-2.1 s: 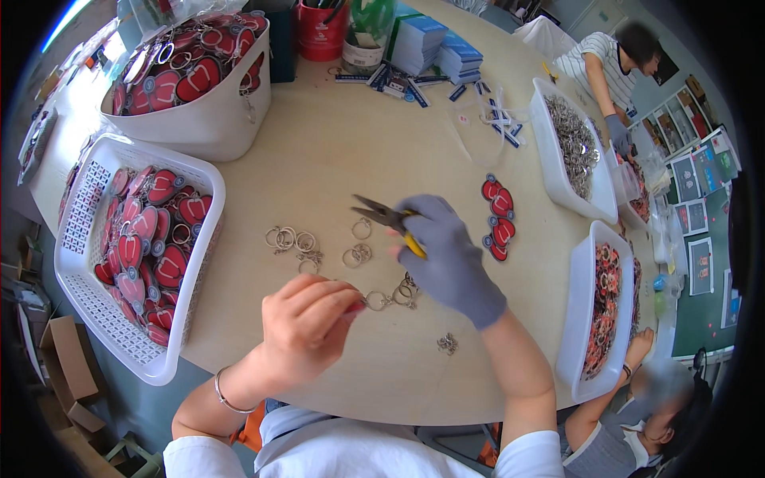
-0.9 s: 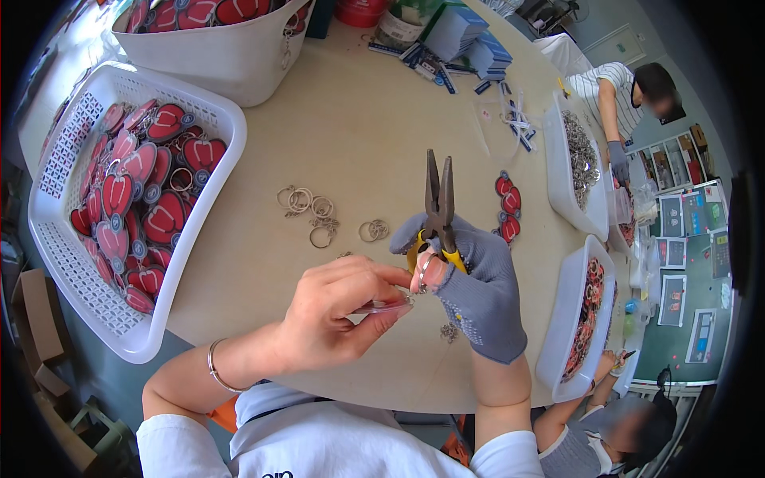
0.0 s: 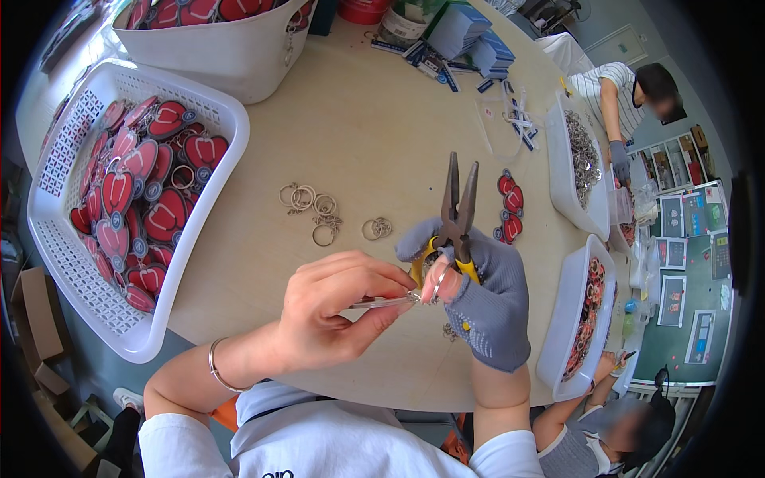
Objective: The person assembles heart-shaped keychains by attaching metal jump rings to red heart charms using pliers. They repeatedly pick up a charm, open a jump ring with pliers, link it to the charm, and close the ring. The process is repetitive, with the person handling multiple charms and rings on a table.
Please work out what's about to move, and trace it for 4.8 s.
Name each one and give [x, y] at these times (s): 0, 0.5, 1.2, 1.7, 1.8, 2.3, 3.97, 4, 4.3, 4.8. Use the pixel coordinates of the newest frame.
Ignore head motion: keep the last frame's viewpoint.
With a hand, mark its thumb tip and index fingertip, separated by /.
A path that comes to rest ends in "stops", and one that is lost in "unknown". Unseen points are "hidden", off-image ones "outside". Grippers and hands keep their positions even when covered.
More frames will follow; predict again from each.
yellow-handled pliers: [455, 228] [453, 329] [436, 342] [437, 344] [438, 344] [503, 249] [502, 223] [507, 223] [503, 232] [484, 240]
red heart charm: [380, 302] [370, 340] [373, 344] [372, 344] [376, 345] hidden hidden hidden hidden hidden
red heart charm: [513, 223] [513, 223] [513, 223] [513, 223] [513, 223] [513, 223] [462, 174] [461, 181] [445, 259] [446, 290]
metal key ring with chain: [438, 283] [399, 323] [397, 331] hidden hidden hidden hidden hidden hidden hidden
left hand: [398, 305]/[395, 298] [381, 326]/[378, 318] [386, 333]/[377, 330] [377, 325]/[377, 333] [379, 327]/[379, 334] [218, 239]/[222, 219] [460, 188]/[462, 171] [459, 192]/[459, 178] [452, 268]/[451, 250] [452, 297]/[454, 285]
right hand: [430, 275]/[415, 264] [424, 345]/[456, 337] [430, 356]/[447, 341] [441, 353]/[456, 343] [443, 357]/[458, 345] [485, 271]/[493, 265] [484, 241]/[492, 241] [487, 241]/[494, 242] [474, 267]/[479, 266] [464, 290]/[467, 288]

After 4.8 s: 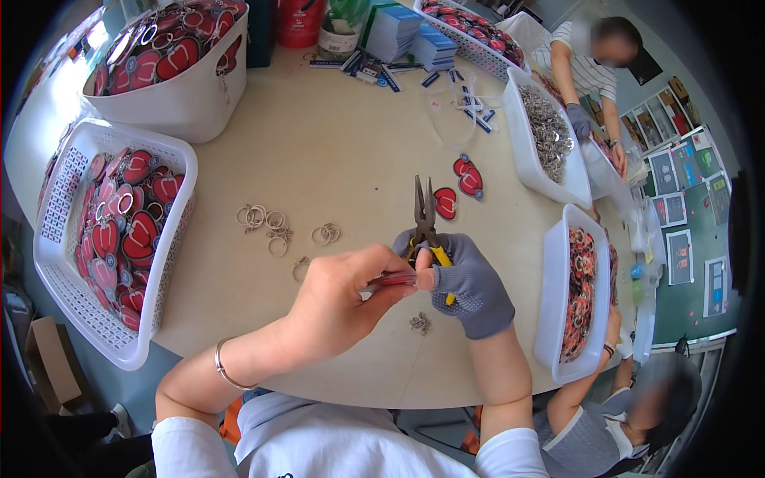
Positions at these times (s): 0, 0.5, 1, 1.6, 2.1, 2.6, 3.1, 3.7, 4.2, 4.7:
yellow-handled pliers: [426, 227] [431, 233] [452, 260] [400, 233] [426, 222] [404, 218] [418, 202] [462, 202] [474, 207] [481, 205]
red heart charm: [390, 281] [388, 281] [381, 282] [333, 233] [343, 236] [346, 237] [355, 242] [370, 269] [375, 275] [377, 277]
metal key ring with chain: hidden hidden hidden hidden hidden hidden [397, 244] [417, 253] [427, 262] [434, 258]
left hand: [401, 287]/[397, 275] [399, 293]/[398, 281] [386, 281]/[387, 270] [353, 240]/[347, 228] [363, 251]/[357, 239] [370, 248]/[360, 238] [371, 251]/[367, 244] [392, 278]/[383, 272] [396, 285]/[388, 277] [399, 285]/[389, 279]
right hand: [411, 279]/[418, 277] [418, 286]/[419, 283] [409, 277]/[414, 270] [403, 257]/[413, 249] [419, 251]/[427, 243] [401, 244]/[407, 239] [417, 227]/[425, 225] [429, 247]/[441, 242] [436, 258]/[448, 249] [441, 255]/[453, 249]

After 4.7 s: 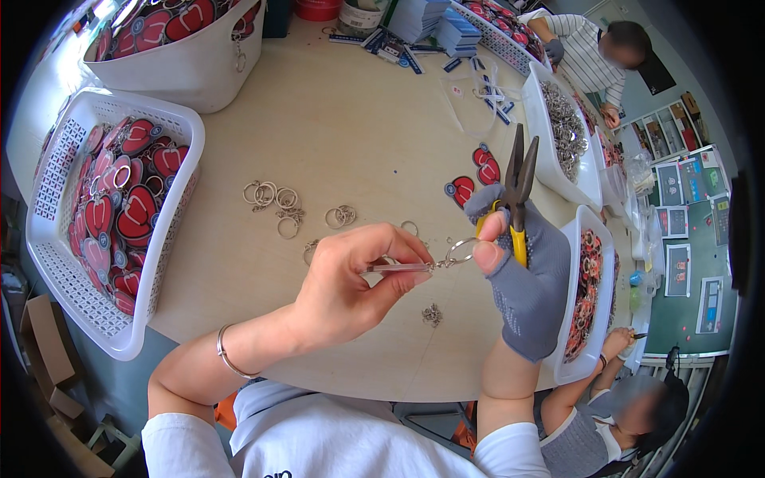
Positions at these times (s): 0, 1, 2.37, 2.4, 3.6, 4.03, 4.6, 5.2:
yellow-handled pliers: [515, 201] [453, 317] [449, 322] [449, 322] [505, 156] [463, 212] [464, 218] [430, 231]
red heart charm: [398, 268] [376, 326] [370, 332] [370, 332] [113, 175] hidden hidden hidden
red heart charm: [489, 173] [489, 173] [489, 173] [489, 173] [479, 170] [427, 238] [383, 240] [390, 262]
metal key ring with chain: [460, 251] [413, 320] [401, 306] [401, 307] hidden hidden hidden hidden
left hand: [420, 277]/[410, 270] [394, 304]/[392, 309] [378, 314]/[393, 301] [379, 313]/[394, 301] [95, 187]/[90, 153] [437, 237]/[435, 225] [393, 243]/[387, 241] [409, 279]/[396, 264]
right hand: [471, 250]/[481, 244] [431, 337]/[464, 316] [435, 334]/[469, 321] [434, 333]/[468, 320] [481, 173]/[502, 177] [445, 234]/[442, 227] [445, 245]/[454, 245] [426, 267]/[430, 261]

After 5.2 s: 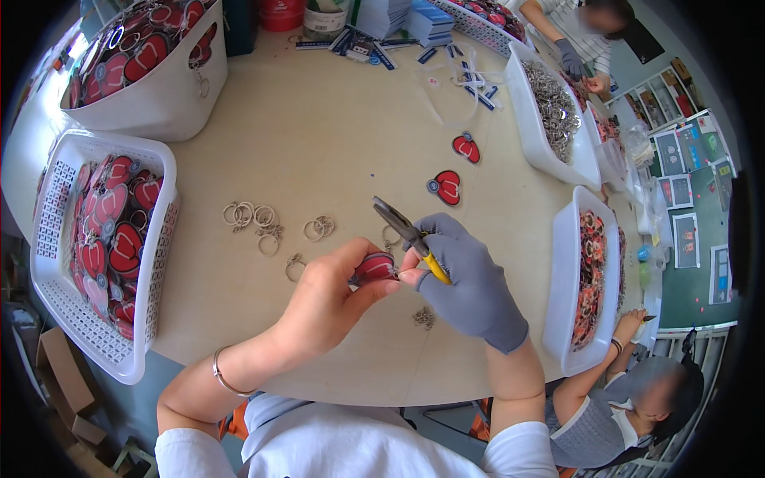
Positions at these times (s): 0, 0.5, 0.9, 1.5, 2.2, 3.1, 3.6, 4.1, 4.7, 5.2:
yellow-handled pliers: [411, 234] [407, 245] [420, 223] [388, 206] [454, 217] [449, 216] [486, 288] [429, 335] [424, 344] [423, 351]
red heart charm: [374, 269] [381, 282] [375, 270] [339, 252] [354, 274] [351, 278] [333, 318] [342, 356] [349, 366] [352, 367]
metal key ring with chain: [391, 235] [391, 235] [391, 235] [392, 236] [428, 261] [428, 270] [389, 301] [374, 331] [367, 339] [372, 333]
left hand: [393, 285]/[380, 270] [394, 294]/[384, 283] [372, 268]/[371, 266] [360, 255]/[355, 249] [391, 280]/[390, 272] [395, 287]/[390, 277] [367, 295]/[369, 294] [362, 325]/[359, 325] [355, 331]/[351, 340] [351, 332]/[350, 343]
right hand: [410, 272]/[414, 265] [412, 285]/[413, 269] [400, 266]/[406, 263] [398, 233]/[408, 220] [431, 265]/[436, 261] [424, 276]/[429, 271] [437, 324]/[458, 301] [416, 355]/[441, 342] [425, 357]/[445, 350] [413, 364]/[438, 354]

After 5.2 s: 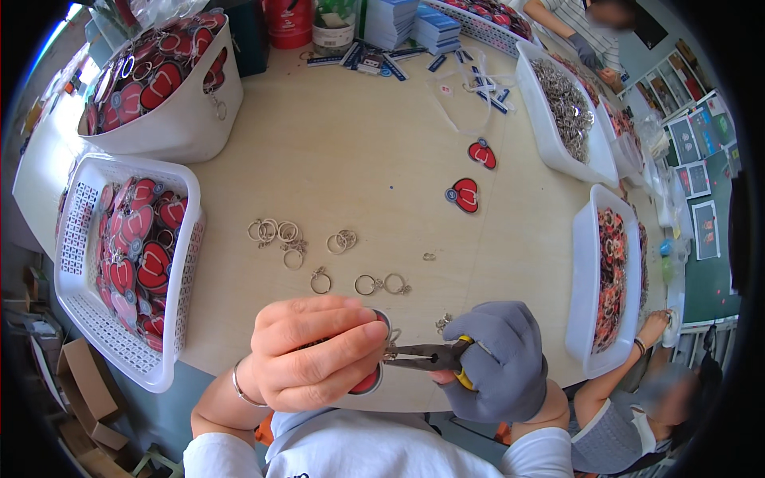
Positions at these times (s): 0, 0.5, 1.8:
yellow-handled pliers: [443, 357] [441, 363] [426, 227]
red heart charm: [465, 195] [465, 195] [410, 262]
left hand: [373, 340]/[371, 350] [376, 344]/[374, 352] [424, 264]/[429, 241]
right hand: [433, 369]/[457, 360] [444, 376]/[467, 370] [426, 284]/[433, 241]

